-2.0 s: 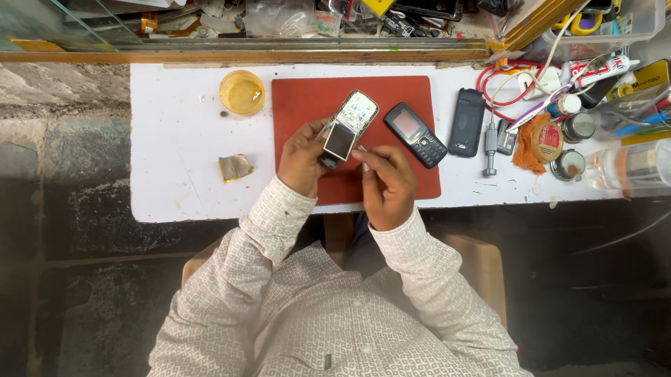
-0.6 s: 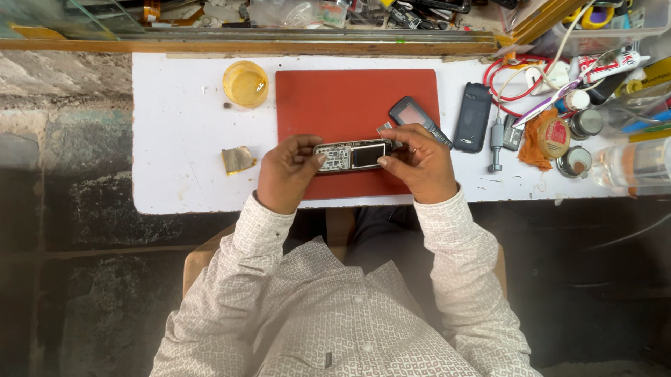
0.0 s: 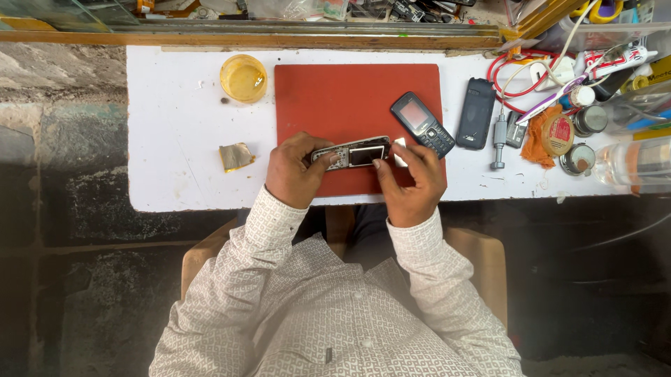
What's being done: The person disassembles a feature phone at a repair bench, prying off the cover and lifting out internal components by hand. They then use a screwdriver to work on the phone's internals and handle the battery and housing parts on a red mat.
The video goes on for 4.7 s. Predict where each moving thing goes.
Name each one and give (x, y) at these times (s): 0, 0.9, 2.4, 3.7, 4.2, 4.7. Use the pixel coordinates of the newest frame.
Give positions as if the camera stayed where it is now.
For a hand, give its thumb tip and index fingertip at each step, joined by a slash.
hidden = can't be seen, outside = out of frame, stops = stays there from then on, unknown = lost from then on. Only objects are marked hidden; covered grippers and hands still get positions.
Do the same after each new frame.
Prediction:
opened feature phone body with screen and circuit board: (350, 155) (347, 149) (349, 148) (353, 146) (357, 143) (348, 141)
left hand: (335, 157)/(330, 148) (334, 155)/(323, 136) (346, 167)/(344, 136) (357, 170)/(360, 138) (355, 167)/(359, 136) (356, 144)/(349, 120)
right hand: (377, 162)/(394, 145) (368, 168)/(381, 150) (383, 159)/(387, 136) (381, 145)/(384, 138) (382, 146)/(380, 135) (377, 143)/(381, 127)

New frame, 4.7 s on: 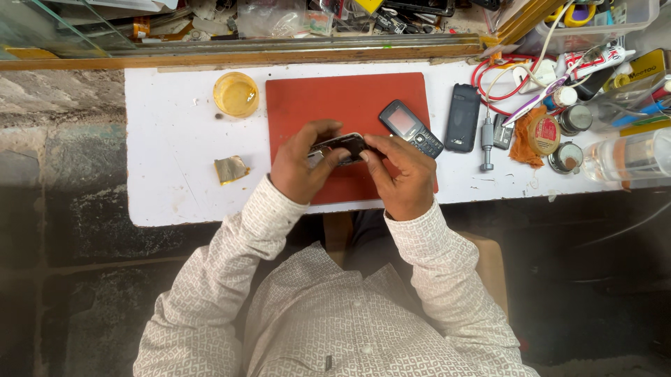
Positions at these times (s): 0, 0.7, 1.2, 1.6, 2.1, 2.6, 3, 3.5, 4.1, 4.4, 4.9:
opened feature phone body with screen and circuit board: (338, 151) (341, 151) (342, 149) (344, 148) (346, 147) (346, 144) (351, 149) (349, 147) (353, 157) (348, 157) (345, 158)
left hand: (346, 153)/(338, 130) (342, 149)/(351, 135) (343, 144)/(348, 133) (343, 146)/(354, 135) (348, 141)/(356, 132) (347, 137)/(356, 126) (356, 142)/(362, 129) (351, 140)/(355, 131) (357, 153)/(359, 140) (351, 147)/(352, 141) (355, 137)/(356, 120)
right hand: (365, 151)/(369, 135) (357, 148)/(358, 137) (354, 152)/(360, 135) (360, 144)/(363, 134) (364, 142)/(367, 133) (374, 142)/(371, 129) (379, 139)/(379, 128) (361, 150)/(370, 129) (369, 149)/(379, 142) (360, 151)/(367, 141) (365, 135)/(365, 127)

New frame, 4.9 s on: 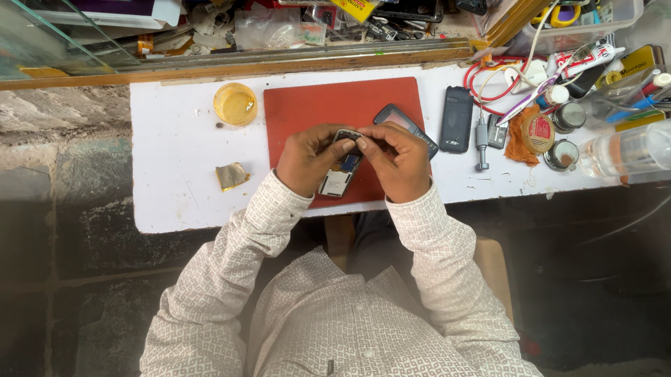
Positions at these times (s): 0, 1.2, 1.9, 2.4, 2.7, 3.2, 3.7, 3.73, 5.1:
opened feature phone body with screen and circuit board: (342, 163) (341, 158) (343, 156) (339, 158) (337, 156) stops
left hand: (351, 143)/(352, 126) (341, 142)/(347, 136) (335, 151)/(340, 143) (344, 139)/(345, 129) (341, 136)/(342, 129) (336, 130)/(339, 124) (330, 127)/(336, 121) (330, 127)/(336, 121) (338, 137)/(334, 124)
right hand: (360, 141)/(360, 132) (349, 126)/(347, 120) (350, 145)/(348, 129) (344, 146)/(343, 130) (341, 144)/(339, 126) (352, 146)/(344, 130) (348, 152)/(344, 135) (348, 153)/(344, 134) (344, 120)/(339, 122)

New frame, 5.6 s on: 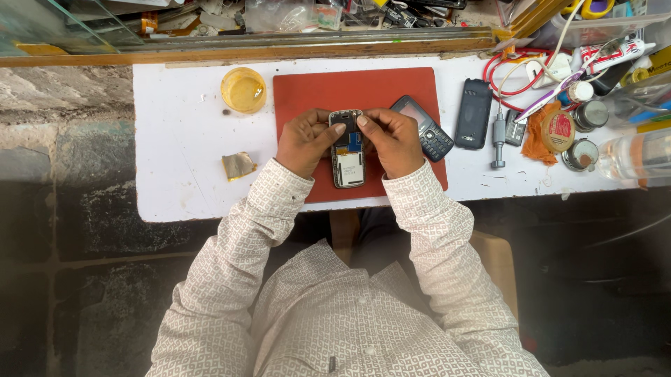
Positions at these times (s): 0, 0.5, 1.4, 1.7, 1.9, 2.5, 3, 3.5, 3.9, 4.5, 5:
opened feature phone body with screen and circuit board: (347, 149) (347, 152) (348, 151) (354, 153) (357, 155) (361, 147) (357, 146) (356, 154) stops
small grey foil piece with yellow tape: (239, 165) (239, 165) (239, 165) (239, 165) (239, 165) (239, 165) (239, 165) (232, 167) (288, 162) (357, 140) (356, 140)
left hand: (348, 118)/(348, 112) (349, 123)/(348, 114) (346, 130)/(339, 126) (348, 140)/(343, 133) (352, 144)/(347, 136) (342, 137)/(343, 118) (346, 175)/(335, 148) (246, 166)/(229, 159) (280, 150)/(271, 143) (342, 187)/(342, 164) (350, 192)/(345, 174)
right hand: (355, 112)/(350, 116) (355, 115)/(350, 113) (357, 117)/(353, 117) (364, 135)/(362, 124) (368, 138)/(364, 129) (372, 117)/(369, 116) (363, 113)/(362, 114) (362, 122)/(364, 115) (344, 150)/(343, 137) (359, 129)/(363, 122) (362, 137)/(356, 131)

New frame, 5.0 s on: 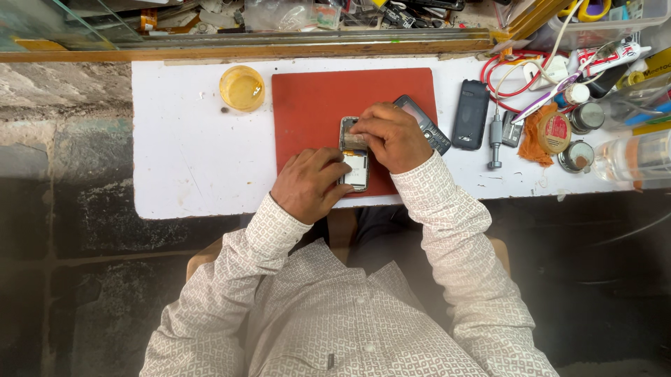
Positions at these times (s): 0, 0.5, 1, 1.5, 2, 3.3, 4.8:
opened feature phone body with screen and circuit board: (353, 154) (353, 154) (354, 154) (354, 154) (355, 154) (346, 166) (345, 162)
black phone front cover with keypad: (421, 125) (421, 125) (421, 125) (421, 125) (421, 125) (403, 128) (341, 156)
left hand: (348, 190)/(343, 172) (348, 191)/(344, 168) (352, 145)/(353, 126) (352, 142)/(352, 117) (357, 141)/(359, 105) (314, 152)/(310, 142) (325, 167)/(320, 139)
right hand: (361, 136)/(355, 130) (355, 149)/(349, 136) (360, 145)/(360, 127) (380, 129)/(369, 111) (336, 188)/(364, 159) (413, 162)/(422, 136) (375, 169)/(369, 149)

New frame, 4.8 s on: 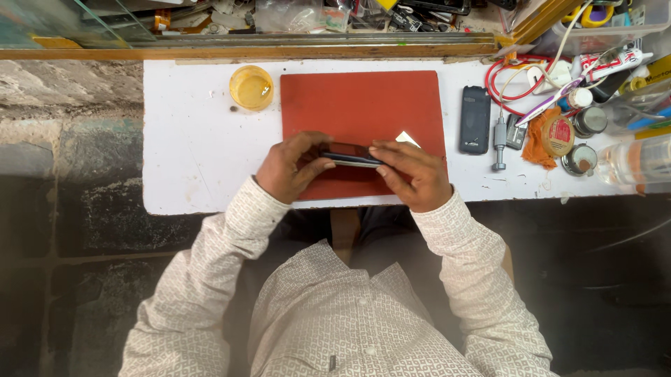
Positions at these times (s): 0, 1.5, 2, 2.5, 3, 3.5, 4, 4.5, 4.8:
opened feature phone body with screen and circuit board: (351, 161) (368, 169) (373, 164) (383, 164) (386, 162) (386, 163) (390, 174) (375, 176) (377, 159)
black phone front cover with keypad: (351, 153) (380, 168) (373, 164) (376, 163) (376, 160) (376, 165) (379, 180) (370, 179) hidden
left hand: (332, 166)/(327, 139) (359, 176)/(352, 140) (372, 165)/(356, 134) (383, 170)/(359, 133) (384, 168)/(360, 132) (385, 166)/(362, 128) (381, 175)/(372, 152) (372, 187)/(378, 161) (353, 153)/(356, 144)
right hand: (380, 169)/(375, 149) (385, 176)/(374, 154) (399, 174)/(381, 149) (418, 167)/(394, 148) (419, 162)/(398, 145) (416, 168)/(392, 148) (394, 187)/(388, 156) (391, 181)/(386, 159) (398, 173)/(403, 140)

